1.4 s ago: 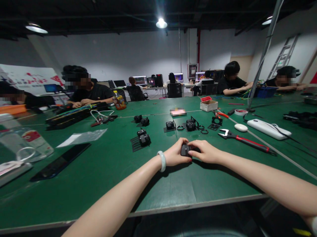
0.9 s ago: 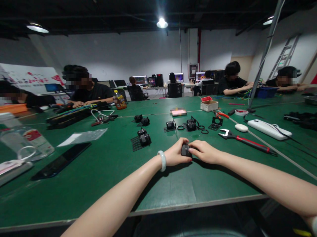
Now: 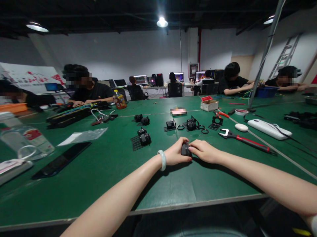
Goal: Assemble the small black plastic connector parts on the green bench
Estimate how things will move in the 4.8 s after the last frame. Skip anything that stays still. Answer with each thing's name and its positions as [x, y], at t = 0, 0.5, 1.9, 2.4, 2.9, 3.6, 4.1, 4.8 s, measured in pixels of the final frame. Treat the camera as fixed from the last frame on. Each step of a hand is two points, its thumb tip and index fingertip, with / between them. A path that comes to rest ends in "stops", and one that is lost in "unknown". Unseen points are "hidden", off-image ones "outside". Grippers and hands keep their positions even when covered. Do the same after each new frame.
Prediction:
right hand: [190, 149]/[188, 151] [194, 154]/[190, 145] [193, 156]/[189, 148] stops

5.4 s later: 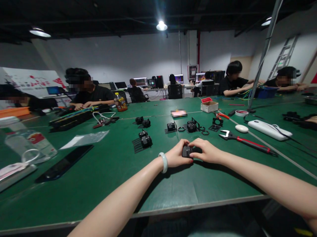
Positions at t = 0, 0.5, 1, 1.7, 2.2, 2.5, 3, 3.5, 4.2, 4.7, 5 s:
black plastic connector: [187, 151] [187, 151] [187, 151] [187, 151] [187, 152] [187, 151] [187, 151] [187, 151] [183, 144] [183, 145] [184, 149]
adjustable wrench with red and black handle: [247, 142] [247, 142] [247, 142] [247, 142] [247, 142] [247, 142] [247, 142] [247, 142] [233, 135] [232, 136] [224, 127]
left hand: [192, 161]/[191, 145] [192, 161]/[191, 145] [192, 162]/[191, 145] [192, 161]/[191, 146] [192, 161]/[191, 145] [192, 161]/[191, 145] [192, 161]/[191, 145] [193, 161]/[192, 145] [189, 152]/[186, 137] [188, 153]/[189, 139] [186, 159]/[190, 143]
right hand: [193, 157]/[188, 149] [193, 157]/[188, 149] [195, 157]/[190, 146] [194, 158]/[190, 150] [194, 158]/[189, 149] [194, 158]/[189, 149] [194, 157]/[189, 149] [193, 157]/[190, 149] [231, 136]/[229, 130] [235, 136]/[233, 136] [225, 131]/[219, 130]

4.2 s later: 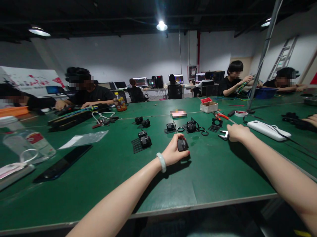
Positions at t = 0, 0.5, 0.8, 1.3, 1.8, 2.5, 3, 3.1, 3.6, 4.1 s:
black plastic connector: [182, 145] [182, 145] [183, 150] [186, 156] [185, 157] [183, 158] [182, 160] [181, 160] [183, 160] [175, 141]
adjustable wrench with red and black handle: [232, 136] [231, 137] [223, 128] [210, 143] [208, 145] [206, 148] [206, 147] [206, 147] [208, 148] [207, 139]
left hand: [188, 152]/[185, 137] [187, 154]/[188, 139] [185, 160]/[189, 144] [184, 164]/[194, 152] [182, 163]/[194, 151] [181, 163]/[194, 152] [184, 153]/[193, 152] [185, 152]/[193, 153] [185, 149]/[192, 155] [171, 134]/[180, 134]
right hand: [230, 136]/[228, 131] [234, 137]/[232, 137] [224, 131]/[218, 130] [212, 146]/[206, 144] [205, 156]/[202, 147] [202, 156]/[199, 145] [203, 163]/[198, 144] [203, 168]/[198, 144] [203, 168]/[200, 145] [201, 155]/[202, 137]

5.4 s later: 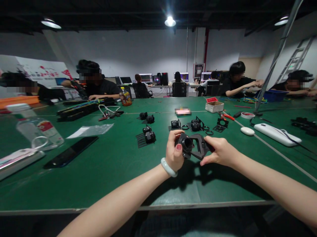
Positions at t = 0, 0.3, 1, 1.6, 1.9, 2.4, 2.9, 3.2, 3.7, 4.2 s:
black plastic connector: [185, 144] [189, 147] [189, 152] [184, 145] [184, 145] [183, 144] [184, 140] [193, 148] [194, 152] [192, 153]
adjustable wrench with red and black handle: [209, 147] [211, 148] [211, 149] [208, 150] [208, 150] [208, 151] [217, 142] [239, 140] [241, 142] [256, 150]
left hand: [181, 145]/[184, 133] [186, 150]/[188, 137] [191, 160]/[193, 141] [186, 157]/[183, 134] [186, 159]/[182, 134] [185, 156]/[180, 133] [191, 147]/[186, 131] [201, 153]/[196, 143] [204, 160]/[196, 143] [195, 160]/[191, 153]
right hand: [202, 166]/[207, 149] [206, 167]/[207, 147] [208, 167]/[207, 146] [201, 169]/[203, 148] [201, 170]/[203, 149] [199, 170]/[203, 150] [211, 156]/[214, 144] [233, 144]/[241, 142] [243, 146]/[246, 145] [200, 161]/[195, 150]

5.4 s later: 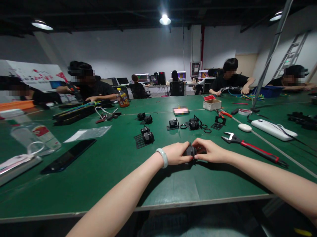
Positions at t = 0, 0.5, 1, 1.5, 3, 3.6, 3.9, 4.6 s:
black plastic connector: [190, 152] [190, 151] [193, 150] [193, 150] [191, 146] [190, 146] [182, 143] [155, 144]
left hand: [192, 158]/[188, 152] [194, 155]/[188, 150] [198, 156]/[190, 148] [197, 154]/[192, 152] [200, 160]/[194, 136] [196, 156]/[194, 140] [189, 150]/[184, 139] [159, 151]/[151, 147]
right hand: [198, 159]/[194, 150] [198, 156]/[194, 146] [195, 143]/[189, 144] [194, 144]/[189, 146] [191, 144]/[190, 140] [190, 145]/[189, 140] [195, 138]/[190, 141] [195, 138]/[190, 142]

